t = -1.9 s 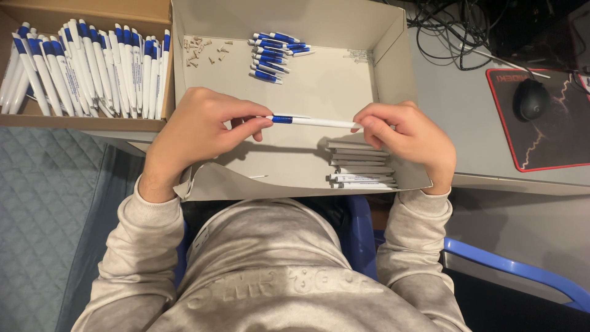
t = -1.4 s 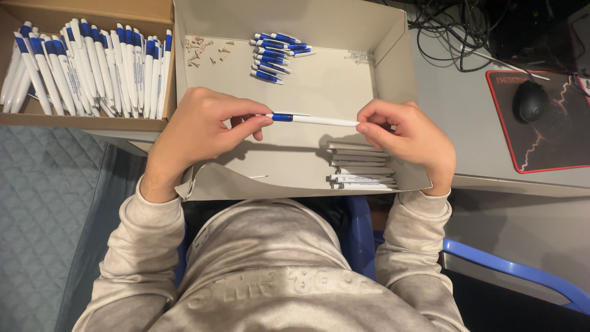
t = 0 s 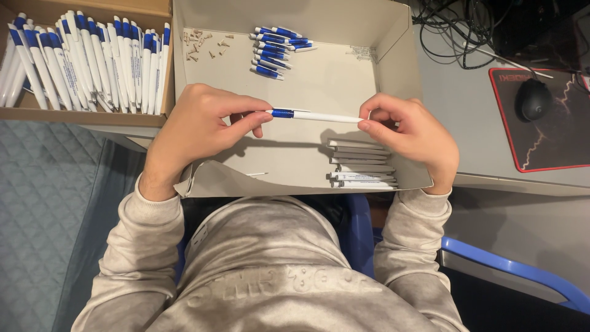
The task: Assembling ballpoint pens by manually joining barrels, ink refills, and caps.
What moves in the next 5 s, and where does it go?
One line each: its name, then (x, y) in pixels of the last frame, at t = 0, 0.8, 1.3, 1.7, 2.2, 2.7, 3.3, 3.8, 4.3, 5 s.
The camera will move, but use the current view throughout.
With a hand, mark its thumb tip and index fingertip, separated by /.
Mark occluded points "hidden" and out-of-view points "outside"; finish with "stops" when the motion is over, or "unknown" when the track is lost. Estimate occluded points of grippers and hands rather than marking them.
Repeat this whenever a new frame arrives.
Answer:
blue and white pen cap with clip: (283, 113) (284, 113) (285, 113) (286, 114) (286, 114) (285, 114) (287, 115) (287, 115) (285, 108) (222, 33)
left hand: (262, 112)/(275, 116) (262, 112)/(277, 114) (261, 112)/(279, 111) (262, 112)/(279, 110) (263, 112)/(280, 110) (262, 112)/(280, 109) (262, 112)/(280, 110) (262, 112)/(280, 110) (261, 108)/(278, 110) (204, 28)/(213, 24)

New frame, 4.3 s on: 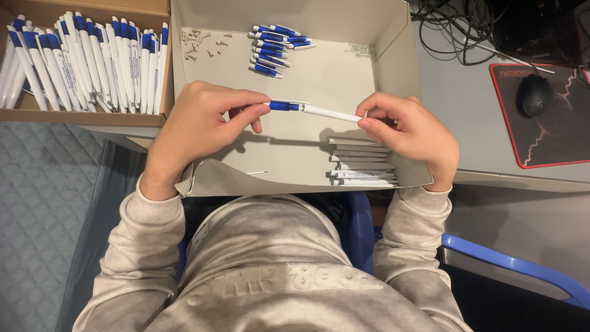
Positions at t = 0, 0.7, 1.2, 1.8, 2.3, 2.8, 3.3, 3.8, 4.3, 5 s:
white pen barrel: (338, 115) (337, 114) (336, 116) (336, 118) (336, 119) (339, 114) (345, 133) (354, 128) (356, 124) (358, 125)
blue and white pen cap with clip: (283, 106) (219, 32) (208, 18) (275, 22) (278, 33) stops
thin white ink refill: hidden hidden hidden hidden hidden hidden hidden (312, 129) (292, 132) (235, 164)
left hand: (259, 107)/(276, 108) (202, 28)/(210, 23) (204, 9)/(206, 2) (260, 15)/(263, 17) (257, 31)/(257, 29) (286, 121)/(302, 103) (311, 131)/(298, 136) (306, 135)/(297, 139) (267, 134)/(261, 136) (210, 148)/(213, 145)
right hand: (364, 121)/(357, 122) (363, 121)/(363, 124) (362, 123)/(362, 126) (363, 124)/(361, 127) (362, 125)/(362, 128) (366, 121)/(361, 125) (361, 130)/(349, 123) (362, 127)/(348, 130) (368, 118)/(351, 126) (370, 121)/(353, 127)

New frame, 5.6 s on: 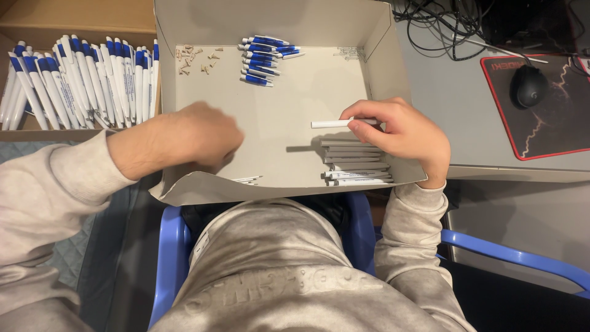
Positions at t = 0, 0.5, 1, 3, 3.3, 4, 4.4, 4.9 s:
left hand: (217, 154)/(216, 155) (306, 144)/(308, 138) (295, 135)/(301, 138) (349, 59)/(347, 41) (102, 11)/(94, 17) (61, 60)/(51, 64) (92, 70)/(71, 78) (88, 81)/(92, 98)
right hand: (357, 121)/(340, 125) (348, 128)/(337, 128) (346, 128)/(338, 129) (364, 171)/(379, 167) (355, 151)/(353, 149) (348, 140)/(345, 132) (364, 133)/(353, 138) (362, 135)/(353, 141)

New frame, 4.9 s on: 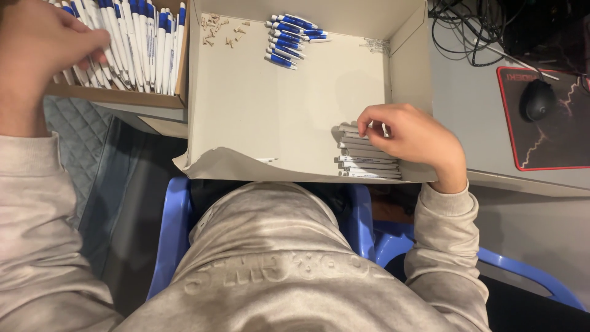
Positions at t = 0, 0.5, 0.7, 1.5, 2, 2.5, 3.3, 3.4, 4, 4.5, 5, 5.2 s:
white ballpoint pen with blue cap: (100, 39) (202, 31) (265, 88) (338, 118) (324, 123) (328, 115) stops
left hand: (97, 41)/(100, 60) (216, 52)/(217, 43) (294, 100)/(304, 87) (298, 112)/(314, 95) (289, 124)/(296, 115) (293, 112)/(288, 119) (295, 122)/(301, 103) (292, 125)/(300, 106) (292, 119)/(292, 122) (290, 117)/(301, 111) stops
right hand: (374, 132)/(364, 137) (375, 134)/(365, 137) (361, 134)/(359, 130) (363, 134)/(365, 147) (358, 135)/(360, 148) (359, 127)/(364, 138) (360, 125)/(368, 139) (363, 123)/(371, 141) (361, 125)/(380, 140) (363, 122)/(364, 134) stops

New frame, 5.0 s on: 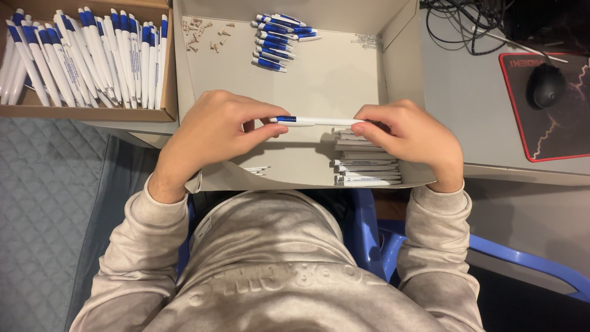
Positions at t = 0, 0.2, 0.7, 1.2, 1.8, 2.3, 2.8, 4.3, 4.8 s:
right hand: (359, 122)/(362, 136) (357, 122)/(360, 137) (357, 123)/(358, 134) (359, 114)/(362, 136) (358, 124)/(358, 126) (360, 120)/(355, 129) stops

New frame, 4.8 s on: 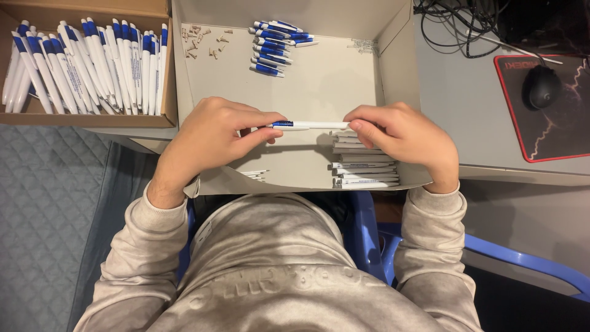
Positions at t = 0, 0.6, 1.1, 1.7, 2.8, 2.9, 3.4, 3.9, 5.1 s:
right hand: (356, 120)/(349, 132) (357, 117)/(348, 130) (355, 128)/(349, 127) (355, 131)/(347, 130) (355, 130)/(350, 133) (355, 132)/(351, 131) (353, 128)/(353, 136) (354, 123)/(353, 138) (353, 129)/(346, 138)

